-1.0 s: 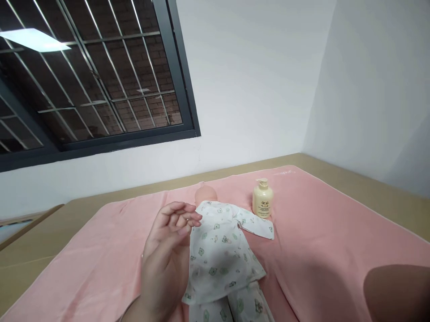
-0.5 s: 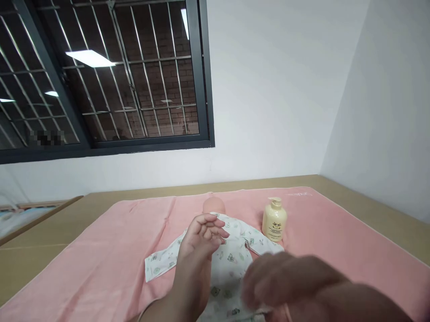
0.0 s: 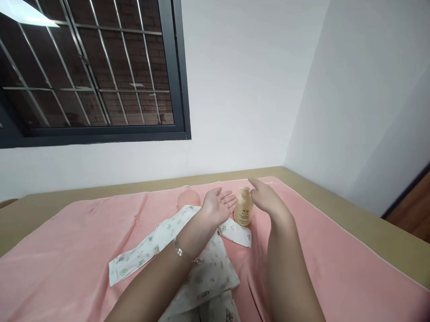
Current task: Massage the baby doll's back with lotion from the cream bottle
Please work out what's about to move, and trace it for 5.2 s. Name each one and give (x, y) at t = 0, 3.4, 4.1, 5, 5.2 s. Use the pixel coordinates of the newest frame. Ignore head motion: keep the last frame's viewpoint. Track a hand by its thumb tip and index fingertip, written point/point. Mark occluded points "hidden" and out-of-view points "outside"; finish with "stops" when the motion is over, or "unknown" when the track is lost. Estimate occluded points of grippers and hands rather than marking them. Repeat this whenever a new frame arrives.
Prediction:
baby doll in white patterned pajamas: (208, 259) (208, 259) (193, 252) stops
right hand: (254, 189)/(248, 177) (126, 277)/(135, 218) (181, 227)/(173, 216) (187, 224)/(185, 211) (186, 228)/(177, 223)

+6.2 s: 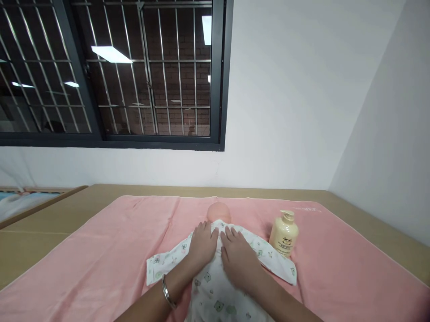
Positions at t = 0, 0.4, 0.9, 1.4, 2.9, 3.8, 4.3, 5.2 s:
baby doll in white patterned pajamas: (219, 266) (224, 265) (228, 267) (226, 266) (226, 266) (221, 265) stops
left hand: (216, 232)/(212, 223) (218, 234)/(219, 223) (218, 235)/(219, 226) (219, 239)/(224, 229) (220, 239)/(222, 229) (219, 237)/(219, 227) (215, 234)/(217, 229) (216, 235)/(217, 224)
right hand: (225, 240)/(222, 228) (227, 230)/(229, 224) (228, 230)/(229, 226) (227, 233)/(227, 226) (231, 229)/(231, 230) (229, 234)/(231, 224) (227, 238)/(226, 229) (228, 241)/(229, 230)

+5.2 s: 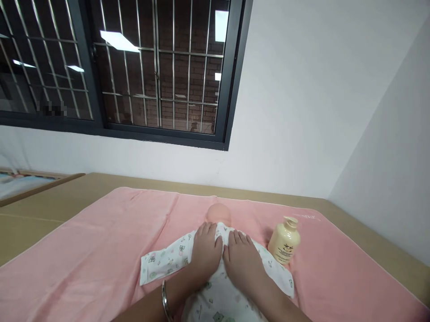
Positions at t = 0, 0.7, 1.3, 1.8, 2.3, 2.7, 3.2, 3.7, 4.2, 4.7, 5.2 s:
left hand: (216, 237)/(218, 225) (221, 242)/(223, 229) (218, 238)/(221, 227) (212, 236)/(215, 222) (212, 241)/(214, 224) (213, 239)/(213, 223) (248, 270)/(252, 250) (266, 207)/(274, 214) (252, 227)/(265, 235) (217, 219)/(232, 220) (212, 219)/(239, 224)

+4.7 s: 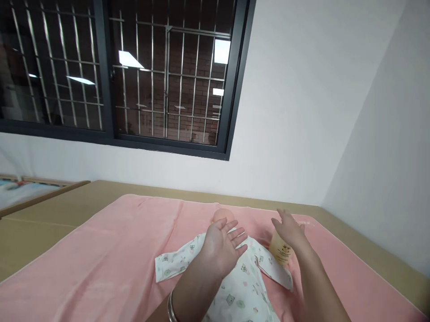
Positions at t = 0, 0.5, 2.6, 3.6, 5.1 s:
right hand: (277, 217)/(278, 209) (217, 269)/(216, 237) (223, 268)/(226, 231) (212, 297)/(228, 234) (226, 244)/(223, 229)

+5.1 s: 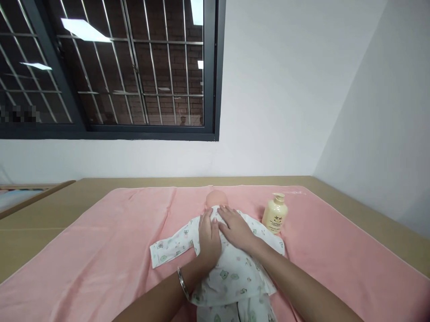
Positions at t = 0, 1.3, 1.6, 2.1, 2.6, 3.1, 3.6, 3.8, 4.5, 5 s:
baby doll in white patterned pajamas: (226, 250) (224, 246) (221, 243) (218, 242) (222, 243) (221, 243) (226, 244) (226, 245) (221, 247) (227, 245)
left hand: (213, 218)/(213, 208) (213, 216)/(217, 209) (216, 217)/(219, 209) (212, 214)/(211, 209) (216, 217)/(216, 209) (215, 219)/(217, 207) (218, 229)/(220, 213) (216, 229)/(220, 214) (216, 218)/(217, 210) (217, 228)/(219, 214)
right hand: (219, 224)/(216, 210) (220, 219)/(216, 208) (226, 214)/(223, 210) (220, 220)/(220, 210) (223, 217)/(222, 209) (223, 220)/(223, 209) (225, 215)/(223, 212) (225, 215)/(226, 210) (224, 223)/(220, 212) (225, 220)/(223, 210)

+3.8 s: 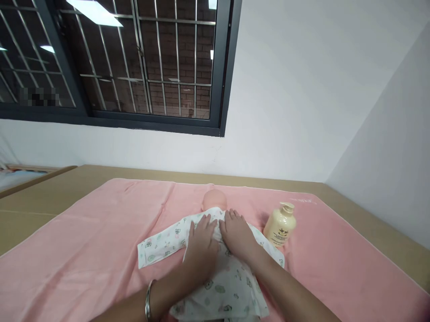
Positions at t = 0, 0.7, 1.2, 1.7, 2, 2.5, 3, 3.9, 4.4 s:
left hand: (210, 235)/(216, 218) (212, 223)/(214, 213) (212, 234)/(215, 218) (212, 224)/(215, 210) (208, 215)/(209, 205) (210, 221)/(215, 215) (210, 220)/(212, 210) (211, 223)/(213, 212) (210, 228)/(217, 215)
right hand: (222, 220)/(224, 214) (220, 230)/(217, 216) (221, 226)/(221, 214) (221, 217)/(222, 206) (216, 236)/(215, 220) (218, 230)/(214, 220) (218, 227)/(214, 221) (222, 214)/(221, 204) (220, 216)/(218, 206)

